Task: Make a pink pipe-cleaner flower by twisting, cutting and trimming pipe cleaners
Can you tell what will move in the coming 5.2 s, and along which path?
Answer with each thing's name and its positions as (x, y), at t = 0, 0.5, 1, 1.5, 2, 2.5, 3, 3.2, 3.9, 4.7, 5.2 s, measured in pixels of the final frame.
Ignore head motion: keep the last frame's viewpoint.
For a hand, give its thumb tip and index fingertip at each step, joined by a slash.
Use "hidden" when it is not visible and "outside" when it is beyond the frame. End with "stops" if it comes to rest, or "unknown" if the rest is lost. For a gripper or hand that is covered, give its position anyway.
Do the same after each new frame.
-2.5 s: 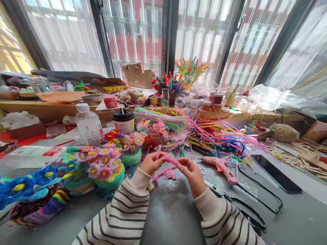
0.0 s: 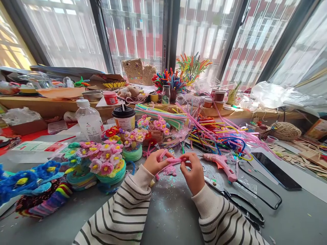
pink pipe cleaner: (173, 161) (174, 163) (175, 163) (174, 159) (176, 161) (175, 163) (170, 157) (173, 160) (165, 150) (166, 151) (168, 152)
left hand: (174, 161)/(173, 160) (176, 166)/(174, 165) (175, 165)/(175, 163) (175, 165)/(174, 162) (177, 167)/(176, 164) (178, 167)/(176, 167) (174, 160)/(172, 159) (177, 165)/(175, 163) (168, 149)/(163, 148) (170, 153)/(164, 148) (174, 159)/(167, 149)
right hand: (184, 163)/(180, 159) (184, 162)/(179, 159) (180, 161)/(178, 158) (180, 161)/(178, 158) (181, 160)/(179, 157) (181, 160)/(178, 155) (174, 165)/(174, 154) (174, 164)/(170, 164) (201, 150)/(197, 149) (196, 152)/(193, 149) (198, 151)/(197, 149)

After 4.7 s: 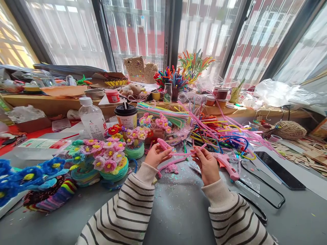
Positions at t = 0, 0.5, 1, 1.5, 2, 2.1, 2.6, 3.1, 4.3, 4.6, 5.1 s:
left hand: (172, 150)/(166, 146) (176, 156)/(169, 147) (177, 157)/(170, 147) (177, 158)/(169, 147) (177, 158)/(170, 147) (177, 159)/(170, 147) (177, 158)/(170, 147) (176, 157)/(170, 146) (174, 156)/(167, 145) stops
right hand: (197, 150)/(195, 147) (200, 149)/(199, 147) (200, 150)/(200, 148) (201, 150)/(201, 146) (198, 150)/(197, 147) (198, 151)/(197, 147) (198, 151)/(197, 148) (191, 154)/(191, 154) (185, 160)/(180, 159) (183, 162)/(181, 157) (182, 163)/(180, 161)

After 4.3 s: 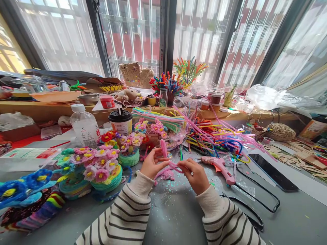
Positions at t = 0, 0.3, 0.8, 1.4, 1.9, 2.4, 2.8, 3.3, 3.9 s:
pink pipe cleaner: (166, 154) (165, 154) (164, 154) (167, 158) (176, 164) (176, 164) (176, 165) (177, 166) (169, 159)
left hand: (170, 163)/(163, 151) (170, 162)/(163, 152) (169, 161)/(163, 152) (169, 159)/(165, 155) (177, 171)/(173, 167) (177, 172)/(174, 170) (178, 172)/(177, 173) (180, 174)/(181, 182) (171, 163)/(172, 164)
right hand: (181, 167)/(175, 166) (179, 168)/(177, 164) (178, 170)/(176, 167) (186, 162)/(183, 160) (185, 166)/(182, 158) (184, 166)/(182, 158) (181, 167)/(177, 162) (182, 167)/(178, 157) (182, 166)/(180, 153)

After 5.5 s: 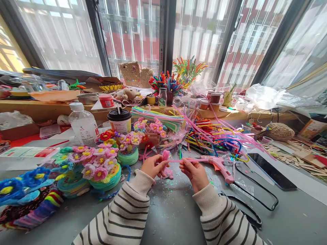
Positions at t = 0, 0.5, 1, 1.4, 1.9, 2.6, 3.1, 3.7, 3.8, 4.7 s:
pink pipe cleaner: (166, 157) (167, 157) (172, 162) (171, 157) (171, 161) stops
left hand: (169, 161)/(168, 163) (170, 160)/(170, 164) (173, 167)/(175, 172) (163, 153)/(166, 163) (173, 165)/(174, 158) (175, 163)/(173, 168) unknown
right hand: (184, 160)/(183, 160) (186, 158)/(185, 159) (182, 162)/(183, 161) (188, 159)/(189, 159) (180, 164)/(181, 163) (181, 163)/(181, 162) (191, 158)/(193, 151) (177, 167)/(174, 156) stops

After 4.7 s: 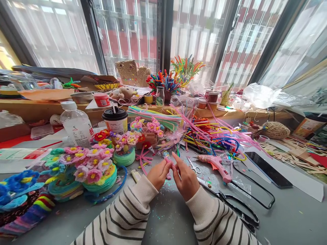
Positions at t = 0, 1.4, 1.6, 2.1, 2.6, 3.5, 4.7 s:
pink pipe cleaner: (169, 163) (172, 166) (172, 165) (171, 166) (171, 166) (170, 170) (175, 174)
left hand: (172, 164)/(171, 171) (171, 168)/(172, 167) (171, 168)/(171, 165) (170, 165)/(171, 166) (171, 168)/(168, 170) (171, 170)/(168, 174) (172, 172)/(173, 175)
right hand: (174, 169)/(172, 155) (174, 168)/(174, 163) (173, 168)/(174, 164) (173, 167)/(171, 168) (173, 168)/(171, 169) (174, 167)/(174, 172) (175, 168)/(179, 177)

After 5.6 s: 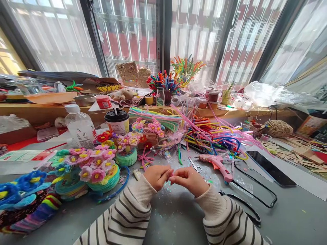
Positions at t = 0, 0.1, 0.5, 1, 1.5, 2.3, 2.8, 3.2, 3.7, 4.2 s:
pink pipe cleaner: (171, 177) (170, 177) (169, 177) (172, 171) (172, 175) (165, 175) (169, 164) (167, 164) (162, 161) (168, 157)
left hand: (172, 172)/(168, 180) (172, 172)/(167, 182) (171, 171)/(165, 183) (174, 174)/(173, 168) (173, 172)/(170, 179) (168, 167)/(170, 182) (173, 174)/(174, 168) (173, 169)/(171, 167) (168, 163)/(165, 163) (172, 168)/(173, 164)
right hand: (170, 179)/(171, 185) (169, 182)/(170, 185) (169, 179)/(172, 182) (176, 171)/(178, 174) (175, 175)/(177, 177) (176, 172)/(177, 175) (171, 181)/(168, 187) (170, 178)/(168, 184) (169, 173)/(166, 176) (170, 170)/(167, 174)

